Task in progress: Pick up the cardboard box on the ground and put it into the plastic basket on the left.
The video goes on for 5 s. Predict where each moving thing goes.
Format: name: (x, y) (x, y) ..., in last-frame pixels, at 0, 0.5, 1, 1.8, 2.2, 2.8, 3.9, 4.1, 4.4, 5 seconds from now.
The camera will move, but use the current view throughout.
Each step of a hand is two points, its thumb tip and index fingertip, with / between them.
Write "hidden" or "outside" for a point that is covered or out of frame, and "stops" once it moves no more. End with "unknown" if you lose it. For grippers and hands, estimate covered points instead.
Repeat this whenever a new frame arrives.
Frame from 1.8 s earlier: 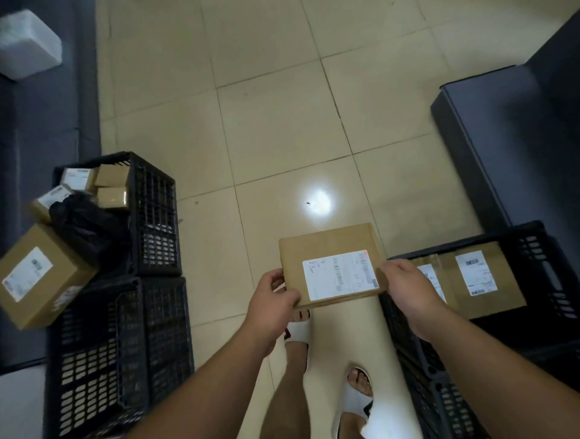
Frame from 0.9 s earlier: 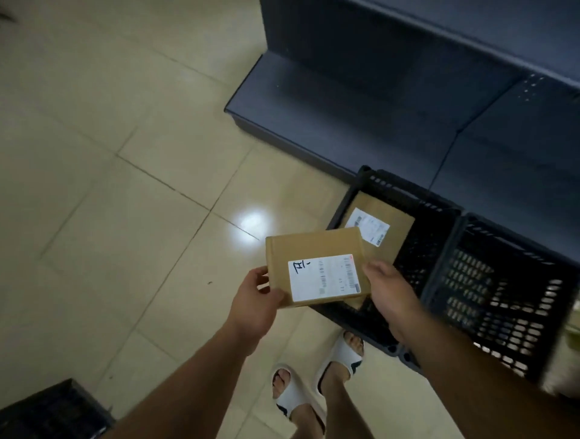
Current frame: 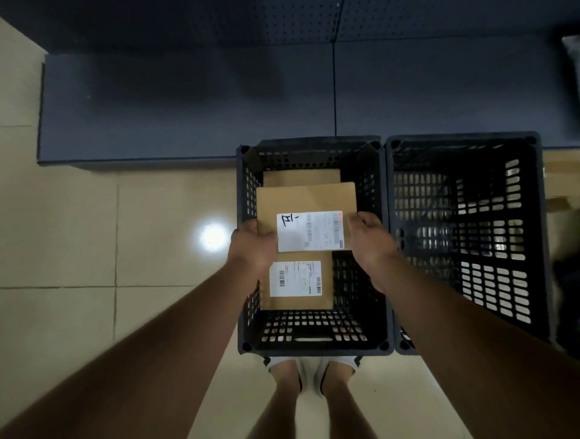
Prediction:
cardboard box with handwritten mark on label: (306, 217) (299, 189) (295, 182) stops
left hand: (271, 236)/(274, 228) (277, 212)/(269, 194) (278, 209)/(270, 189) (357, 220)/(351, 202) (482, 283)/(457, 252) outside outside outside outside outside
right hand: (355, 213)/(352, 214) (332, 188)/(331, 198) (327, 188)/(325, 198) (409, 210)/(406, 211) outside/(572, 296) outside outside outside outside outside

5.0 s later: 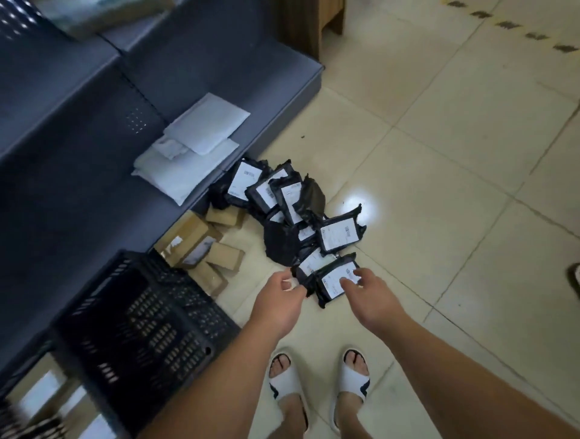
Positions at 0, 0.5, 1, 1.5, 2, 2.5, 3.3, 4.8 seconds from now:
small taped cardboard box with white label: (208, 279) (208, 279) (208, 279) (208, 279) (206, 276) (202, 270) (164, 258) outside
left hand: (301, 285)/(293, 272) (202, 293)/(200, 290) (185, 278)/(184, 278) (193, 280)/(197, 282) (201, 288)/(195, 289) (194, 277)/(202, 284) (134, 264)/(147, 264) outside
right hand: (346, 276)/(355, 268) (221, 262)/(238, 254) (198, 259)/(209, 254) (210, 265)/(216, 267) (211, 269)/(216, 270) (204, 266)/(211, 262) (155, 242)/(162, 239) outside

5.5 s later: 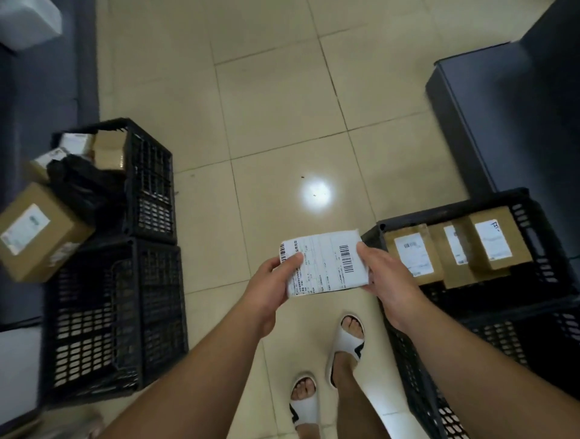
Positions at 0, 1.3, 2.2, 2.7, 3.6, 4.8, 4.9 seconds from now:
small taped cardboard box with white label: (324, 262) (441, 197) (475, 244) (459, 244) (455, 236) stops
left hand: (301, 256)/(299, 260) (436, 173)/(422, 176) (469, 222)/(465, 219) (455, 230)/(451, 225) (450, 234)/(452, 221) outside outside
right hand: (357, 244)/(348, 252) (473, 213)/(461, 211) (488, 264)/(487, 261) (471, 258)/(467, 258) (457, 249)/(461, 247) outside outside

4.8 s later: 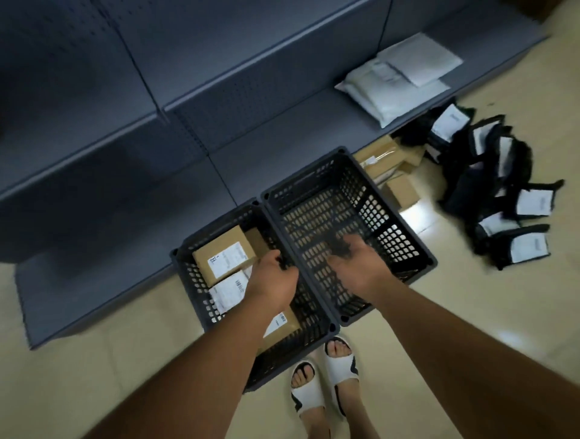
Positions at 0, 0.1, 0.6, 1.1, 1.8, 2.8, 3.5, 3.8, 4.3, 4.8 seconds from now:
left hand: (292, 264)/(279, 247) (319, 261)/(303, 241) (488, 288)/(464, 261) outside outside (560, 176)/(536, 178) (442, 173)/(425, 179) (426, 183)/(413, 189) (410, 194)/(394, 200) (419, 193)/(405, 191)
right hand: (327, 253)/(341, 234) (357, 251)/(371, 234) (540, 300)/(549, 292) outside outside outside (471, 159)/(465, 165) (444, 169)/(441, 173) (419, 187)/(417, 190) (427, 179)/(421, 184)

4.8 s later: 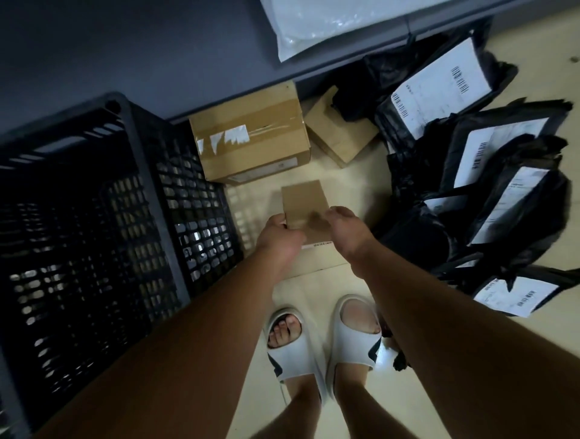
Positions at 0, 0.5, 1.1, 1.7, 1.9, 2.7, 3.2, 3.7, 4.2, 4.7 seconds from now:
small cardboard box with white label: (306, 213) (324, 239) (253, 384) outside outside outside outside outside outside outside
left hand: (302, 237)/(291, 217) (324, 281)/(291, 237) outside/(100, 401) outside unknown
right hand: (330, 213)/(324, 214) (367, 221)/(345, 220) (264, 372)/(220, 346) outside outside outside outside outside outside outside

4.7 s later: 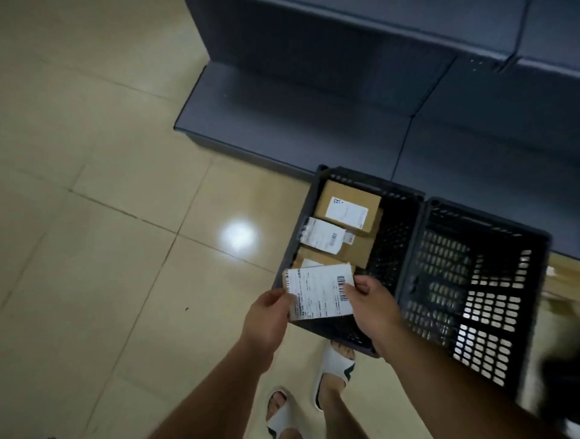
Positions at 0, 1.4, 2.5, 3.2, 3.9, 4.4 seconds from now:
small cardboard box with white label: (319, 291) (363, 251) (368, 248) (368, 248) (368, 248) hidden
left hand: (295, 299)/(301, 297) (359, 250)/(347, 250) (376, 234)/(368, 226) (476, 268)/(468, 248) outside outside
right hand: (347, 282)/(346, 278) (375, 253)/(377, 256) (395, 243)/(404, 236) (517, 310)/(539, 307) outside outside

